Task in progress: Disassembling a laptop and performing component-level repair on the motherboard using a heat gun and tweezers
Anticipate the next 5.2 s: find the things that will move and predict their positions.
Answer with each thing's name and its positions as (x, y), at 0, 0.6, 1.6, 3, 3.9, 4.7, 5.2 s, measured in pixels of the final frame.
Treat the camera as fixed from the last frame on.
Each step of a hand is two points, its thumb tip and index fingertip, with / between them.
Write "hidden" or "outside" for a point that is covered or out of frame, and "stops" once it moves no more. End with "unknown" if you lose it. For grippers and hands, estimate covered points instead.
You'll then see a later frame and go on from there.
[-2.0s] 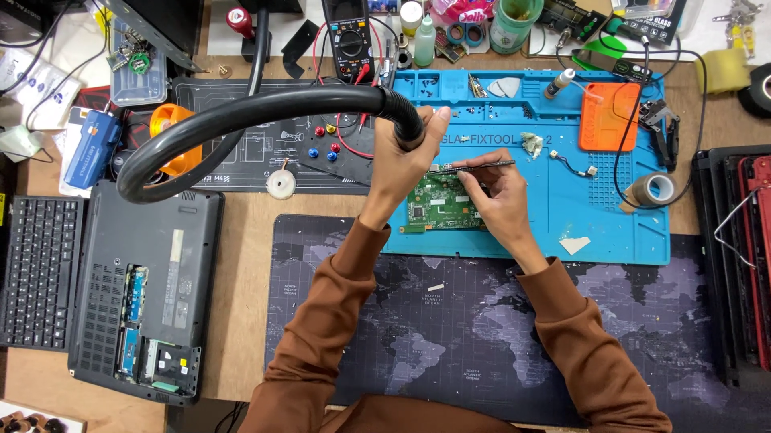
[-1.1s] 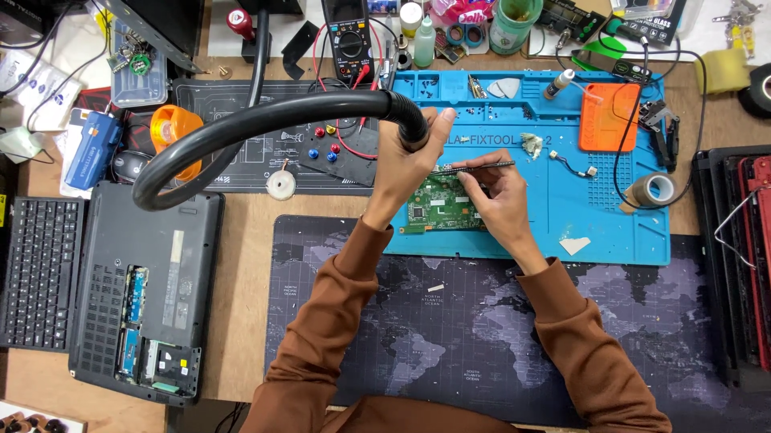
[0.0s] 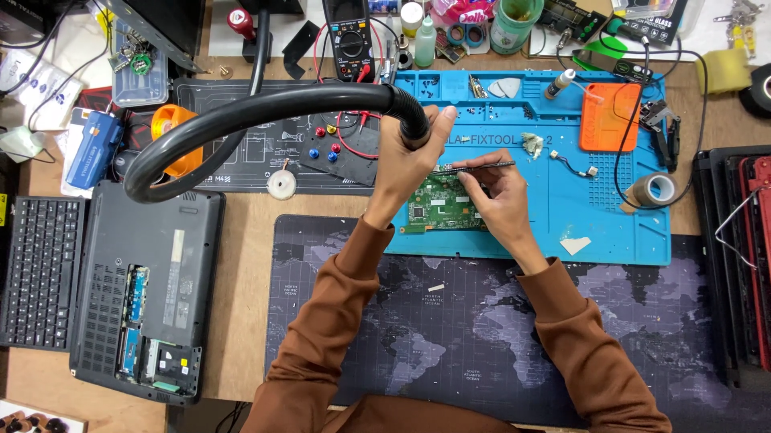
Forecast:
black hot air gun with hose: (408, 117) (410, 118) (412, 119) (410, 120) (412, 118) (355, 124) (359, 123)
black metal tweezers: (479, 166) (480, 167) (480, 166) (478, 167) (479, 167) (466, 97) (469, 101)
left hand: (454, 109)/(430, 155) (456, 110)/(429, 156) (456, 108)/(430, 154) (454, 109)/(428, 155) (456, 113)/(434, 158) (398, 99)/(389, 152) (404, 99)/(391, 150)
right hand: (460, 175)/(469, 166) (461, 175)/(469, 168) (460, 174)/(469, 167) (460, 175)/(469, 167) (461, 175)/(469, 167) (453, 103)/(462, 93) (458, 106)/(465, 95)

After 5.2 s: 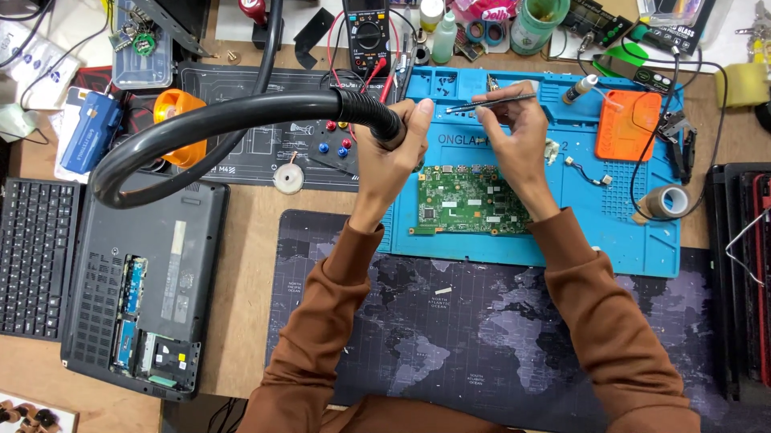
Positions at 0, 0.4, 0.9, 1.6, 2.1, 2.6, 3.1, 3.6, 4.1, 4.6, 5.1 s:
black hot air gun with hose: (383, 123) (417, 131) (420, 129) (422, 127) (415, 124) (425, 126) (415, 126) (386, 126) (379, 124) (384, 127) (419, 127)
black metal tweezers: (492, 103) (495, 167) (495, 171) (493, 171) (492, 171) (493, 171) (499, 169) (493, 101) (486, 96) (514, 122) (492, 169)
left hand: (432, 100)/(415, 153) (463, 111)/(440, 160) (466, 113)/(444, 162) (466, 112)/(444, 161) (462, 107)/(441, 159) (470, 111)/(448, 159) (460, 108)/(443, 156) (433, 107)/(411, 151) (424, 106)/(402, 148) (430, 104)/(419, 157) (462, 110)/(443, 159)
right hand: (480, 108)/(489, 97) (479, 171)/(489, 161) (478, 177)/(487, 170) (477, 177)/(486, 170) (476, 177)/(487, 171) (478, 177)/(487, 171) (482, 172)/(493, 165) (477, 105)/(487, 99) (472, 100)/(481, 93) (491, 128)/(502, 117) (476, 175)/(486, 167)

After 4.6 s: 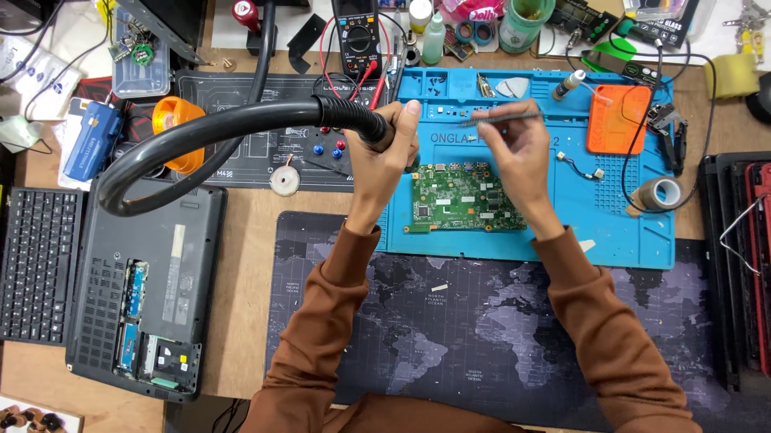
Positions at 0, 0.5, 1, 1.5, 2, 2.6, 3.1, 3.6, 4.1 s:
black hot air gun with hose: (371, 125) (405, 125) (402, 120) (402, 121) (407, 124) (411, 123) (401, 121) (381, 121) (360, 122)
black metal tweezers: (501, 118) (482, 165) (479, 166) (478, 166) (477, 168) (478, 167) (479, 166) (492, 110) (470, 90)
left hand: (415, 102)/(406, 154) (447, 106)/(431, 155) (446, 102)/(428, 152) (446, 102)/(430, 153) (450, 105)/(431, 154) (454, 106)/(434, 154) (445, 102)/(428, 153) (423, 99)/(408, 150) (403, 98)/(391, 151)
right hand: (479, 124)/(489, 113) (467, 172)/(476, 163) (464, 172)/(472, 165) (463, 173)/(472, 167) (463, 172)/(471, 167) (465, 172)/(471, 167) (463, 173)/(472, 166) (475, 116)/(486, 105) (458, 95)/(464, 83)

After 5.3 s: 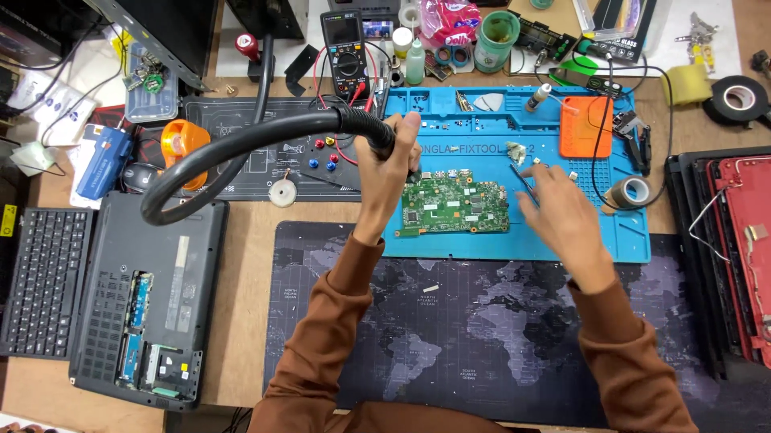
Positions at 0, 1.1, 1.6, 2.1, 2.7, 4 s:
black hot air gun with hose: (378, 135) (320, 147) (238, 120) (134, 89) (157, 54) (166, 19)
left hand: (417, 114)/(411, 156) (303, 196)/(270, 161) (213, 172)/(178, 158) (133, 128)/(104, 134) (173, 87)/(181, 102) (183, 42)/(197, 59)
right hand: (519, 197)/(519, 179) (317, 144)/(314, 146) (247, 292)/(233, 283) (255, 287)/(269, 274) (293, 265)/(301, 256) (293, 241)/(288, 227)

